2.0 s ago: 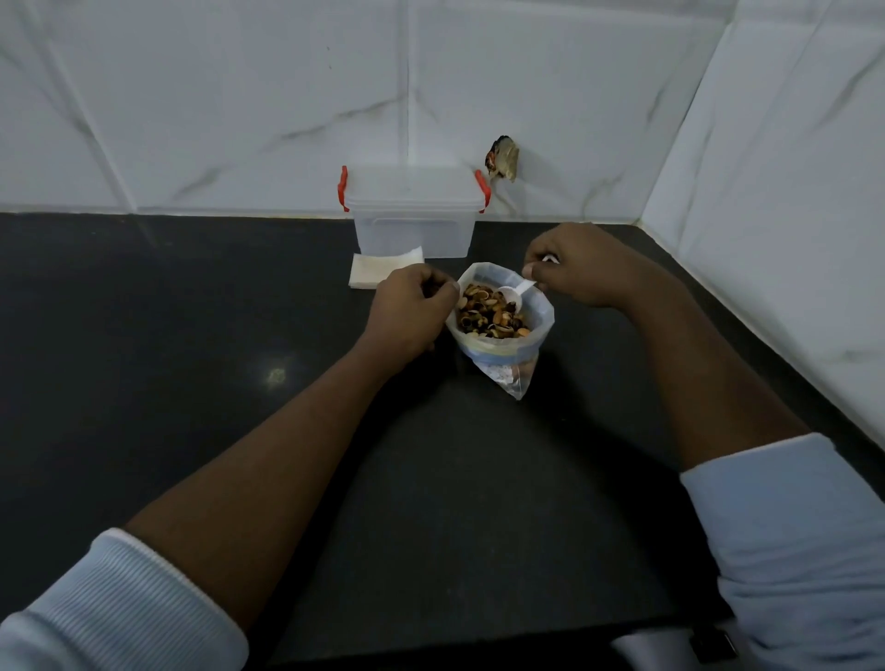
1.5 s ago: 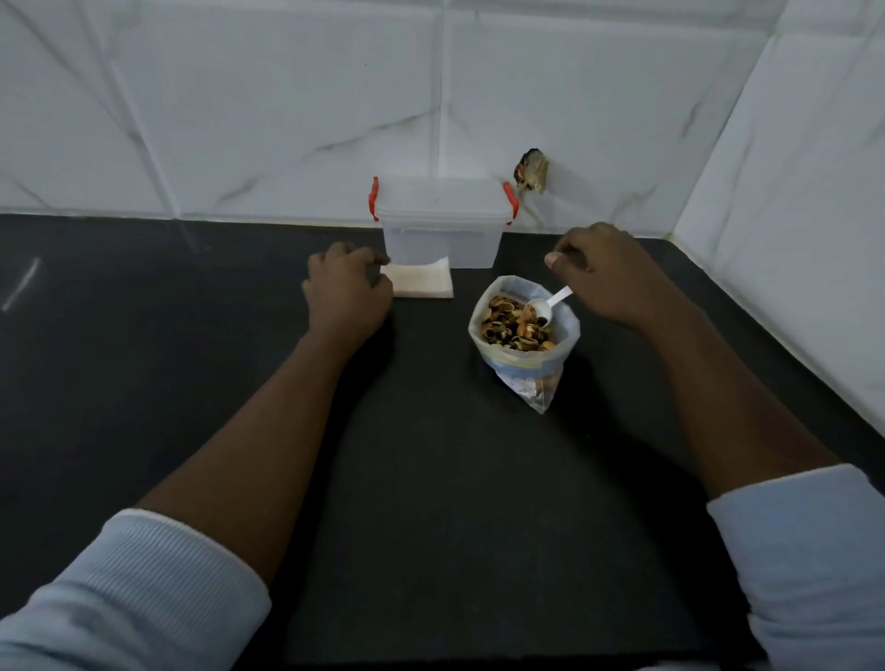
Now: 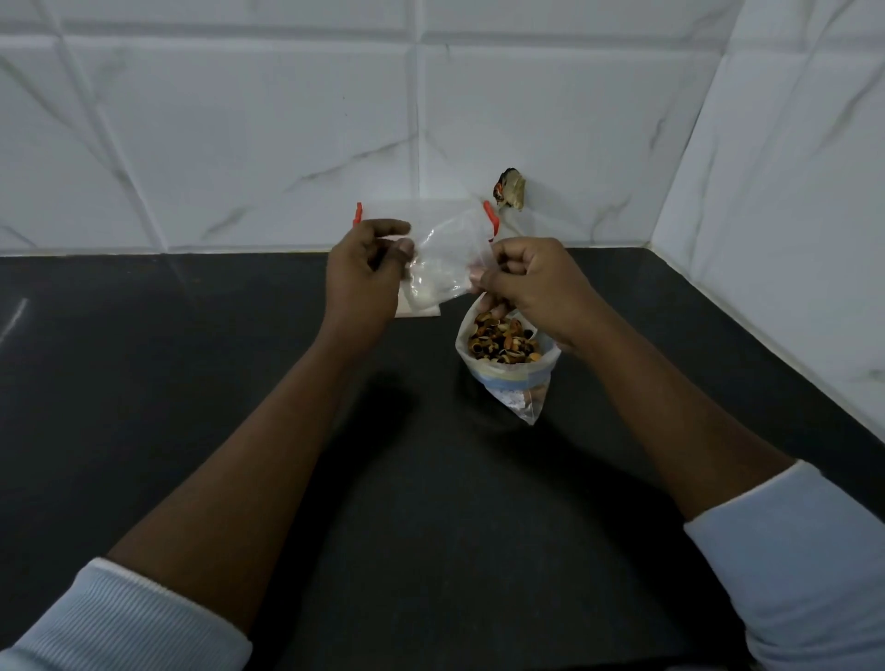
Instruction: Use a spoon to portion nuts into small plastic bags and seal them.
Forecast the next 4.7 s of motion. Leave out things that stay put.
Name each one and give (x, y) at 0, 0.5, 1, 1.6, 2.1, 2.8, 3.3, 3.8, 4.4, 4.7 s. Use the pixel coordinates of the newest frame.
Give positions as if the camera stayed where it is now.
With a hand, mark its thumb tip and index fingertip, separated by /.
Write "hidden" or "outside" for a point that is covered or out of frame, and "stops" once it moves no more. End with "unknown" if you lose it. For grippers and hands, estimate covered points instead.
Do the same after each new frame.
small clear zip bag: (445, 263) (454, 265) (449, 258) (443, 263) (459, 294) (467, 288) (460, 284) (443, 272) (455, 277) (458, 269)
left hand: (403, 247)/(403, 233) (419, 246)/(418, 243) (445, 264)/(443, 256) (450, 265)/(429, 249) (457, 275)/(452, 267) (462, 280)/(457, 271) (449, 254)/(448, 242) (473, 282)/(434, 242) (422, 262)/(426, 265) (423, 261)/(427, 258)
right hand: (480, 278)/(474, 276) (485, 267)/(482, 254) (458, 278)/(454, 267) (461, 277)/(458, 266) (479, 263)/(467, 269) (482, 273)/(469, 269) (480, 276)/(470, 279) (475, 278)/(465, 276) (490, 270)/(480, 257) (485, 266)/(482, 254)

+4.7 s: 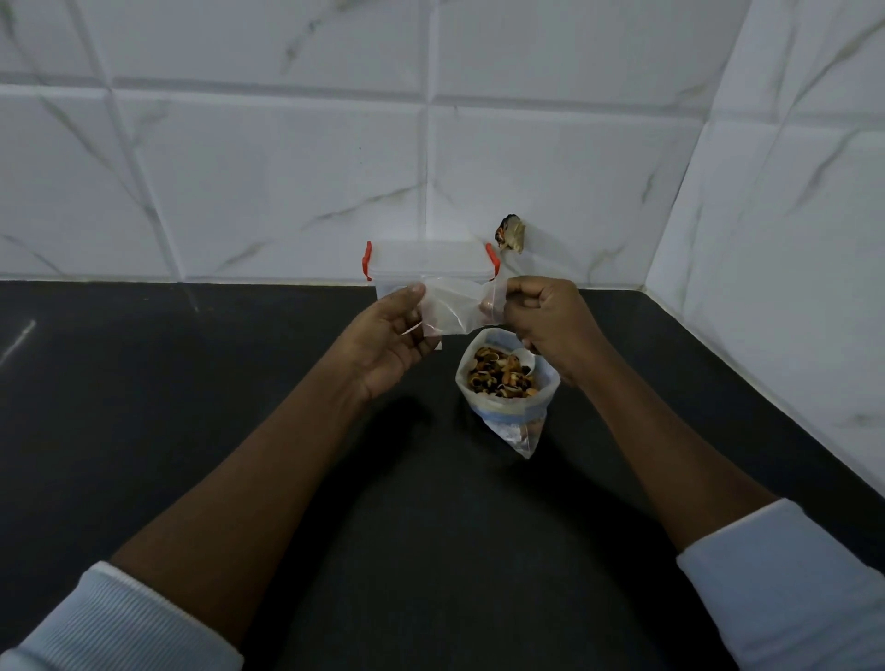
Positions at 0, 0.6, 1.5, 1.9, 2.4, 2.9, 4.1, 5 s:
white plastic spoon: (527, 357) (527, 357) (527, 357) (537, 318) (468, 336) (519, 344) (487, 316) (518, 346)
small clear zip bag: (460, 306) (470, 297) (450, 330) stops
left hand: (428, 298)/(431, 295) (429, 316)/(424, 292) (469, 348)/(461, 314) (478, 352)/(466, 324) (477, 347)/(462, 323) stops
right hand: (486, 304)/(483, 293) (495, 304)/(494, 287) (552, 322)/(555, 318) (571, 307)/(562, 312) (514, 341)/(499, 327) (547, 338)/(536, 341) (530, 317)/(519, 314) (546, 343)/(535, 344)

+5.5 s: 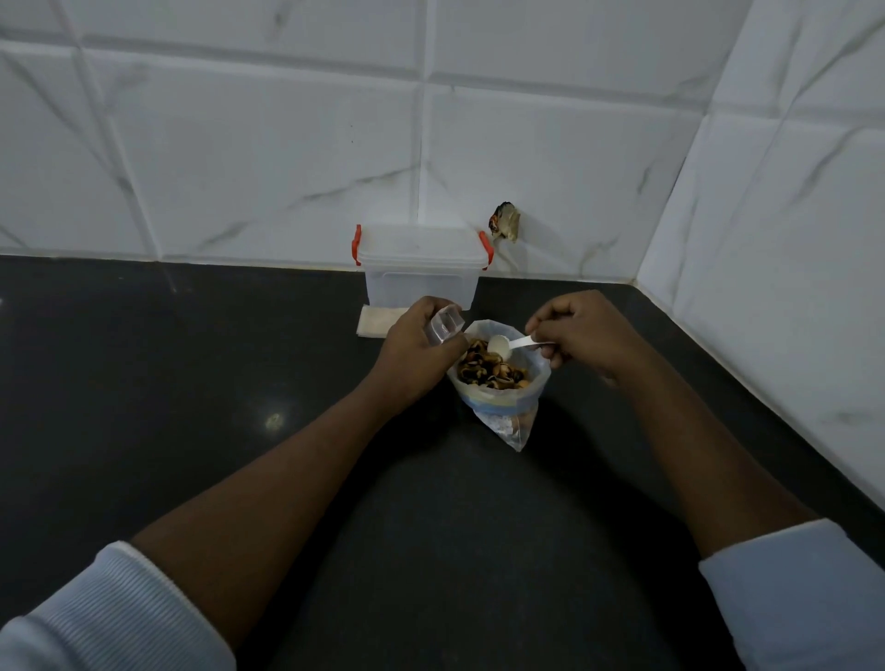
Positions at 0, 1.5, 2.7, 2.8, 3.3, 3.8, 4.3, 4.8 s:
white plastic spoon: (516, 344) (472, 325) (523, 350) (514, 347) (506, 310) (475, 319) (525, 354) (527, 338)
right hand: (539, 331)/(532, 336) (511, 330)/(491, 319) (538, 336)/(528, 343) (535, 333)/(522, 340) (538, 313)/(523, 308) (508, 325)/(492, 312) (540, 338)/(526, 346) (548, 328)/(537, 333)

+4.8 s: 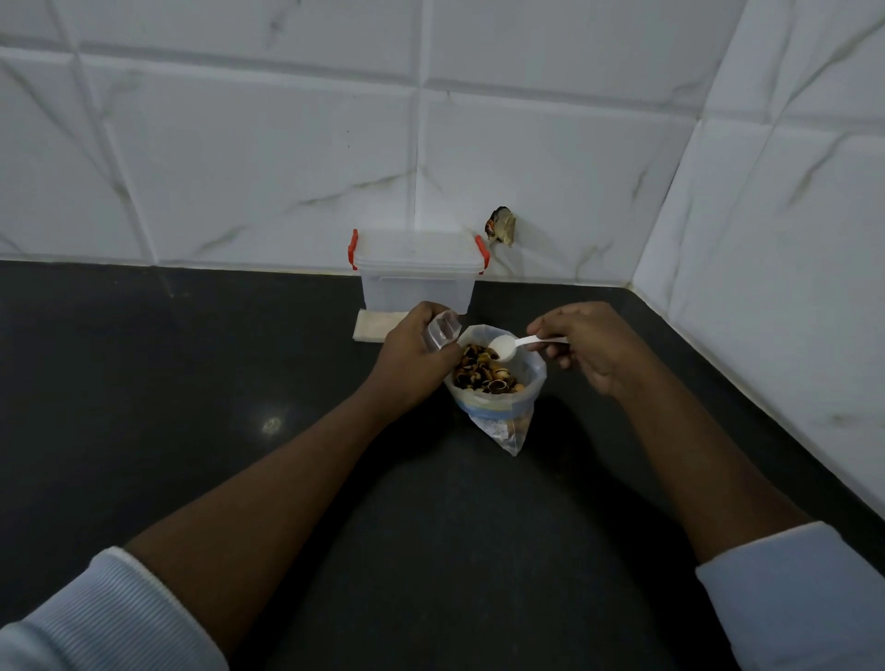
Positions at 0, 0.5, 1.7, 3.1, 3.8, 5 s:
white plastic spoon: (523, 342) (465, 326) (512, 350) (524, 361) (501, 353) (511, 322)
right hand: (544, 332)/(532, 337) (504, 331)/(485, 322) (531, 335)/(519, 342) (532, 341)/(523, 354) (520, 345)/(506, 349) (531, 319)/(513, 319)

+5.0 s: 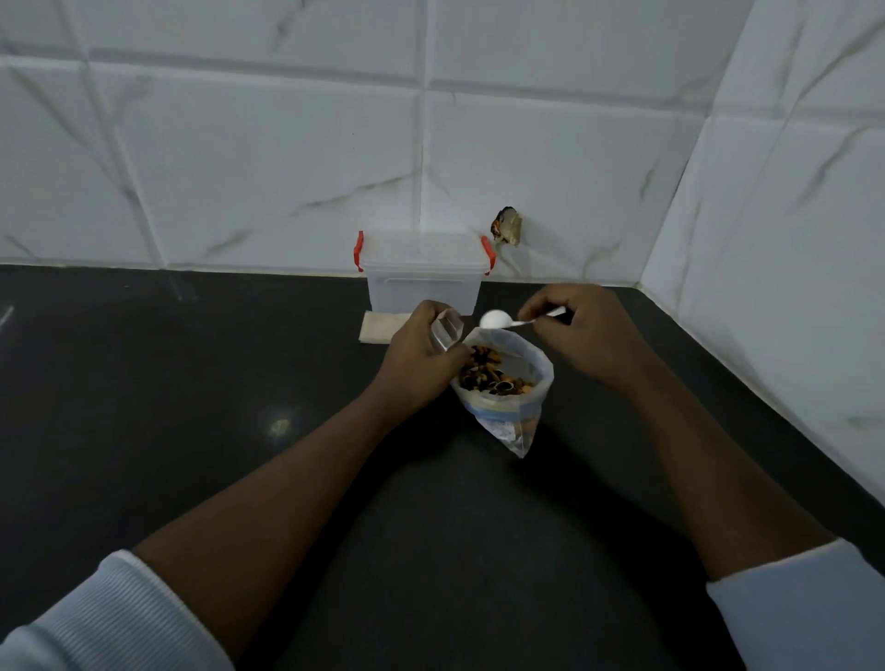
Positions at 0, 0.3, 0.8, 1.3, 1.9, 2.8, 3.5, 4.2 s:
white plastic spoon: (517, 322) (527, 354) (496, 369) stops
small clear zip bag: (447, 329) (436, 324) (437, 357) (421, 360) (436, 335) (442, 322) (447, 337) (438, 341)
left hand: (467, 344)/(459, 316) (476, 335)/(446, 304) (417, 262)/(450, 305) (404, 291)/(414, 301) (453, 380)/(449, 322) (444, 349)/(443, 318) (433, 323)/(448, 327) (435, 321)/(441, 310)
right hand: (537, 320)/(520, 319) (541, 332)/(530, 342) (457, 337)/(451, 336) (452, 332)/(442, 333) (469, 306)/(464, 300) (455, 328)/(462, 292) (463, 326)/(465, 323) (463, 318)/(462, 325)

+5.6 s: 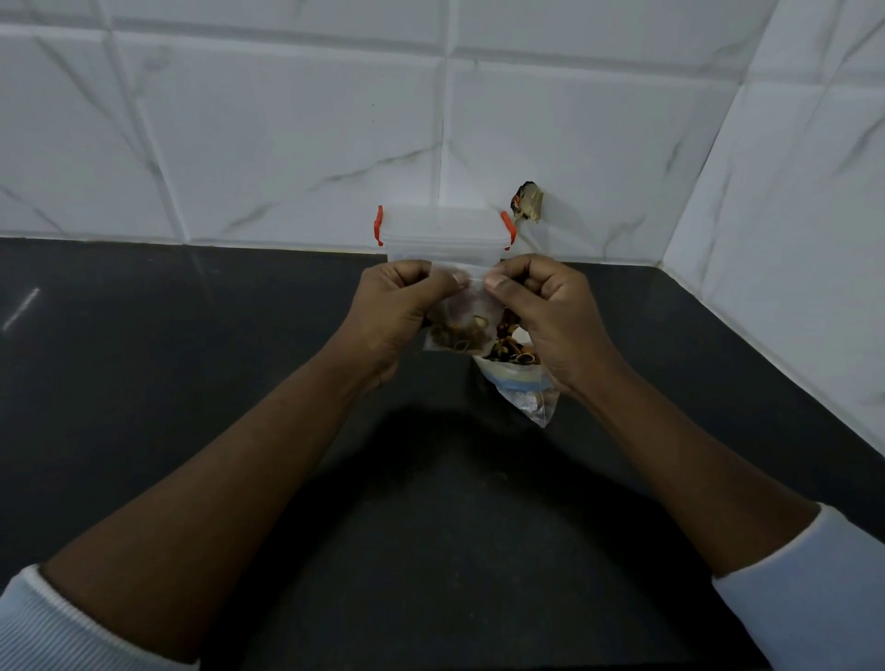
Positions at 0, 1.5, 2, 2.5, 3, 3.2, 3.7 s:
small clear zip bag: (463, 310) (477, 314) (472, 312) (459, 303) (378, 289) (338, 305) (334, 323)
left hand: (457, 283)/(461, 286) (451, 287)/(455, 292) (452, 286)/(455, 295) (433, 273)/(440, 276) (351, 254)/(356, 265) (315, 272)/(318, 276) (313, 278)/(300, 281)
right hand: (491, 282)/(487, 285) (493, 284)/(490, 291) (483, 286)/(479, 297) (503, 274)/(498, 288) (494, 285)/(482, 254) (490, 293)/(478, 267) (489, 300)/(474, 281)

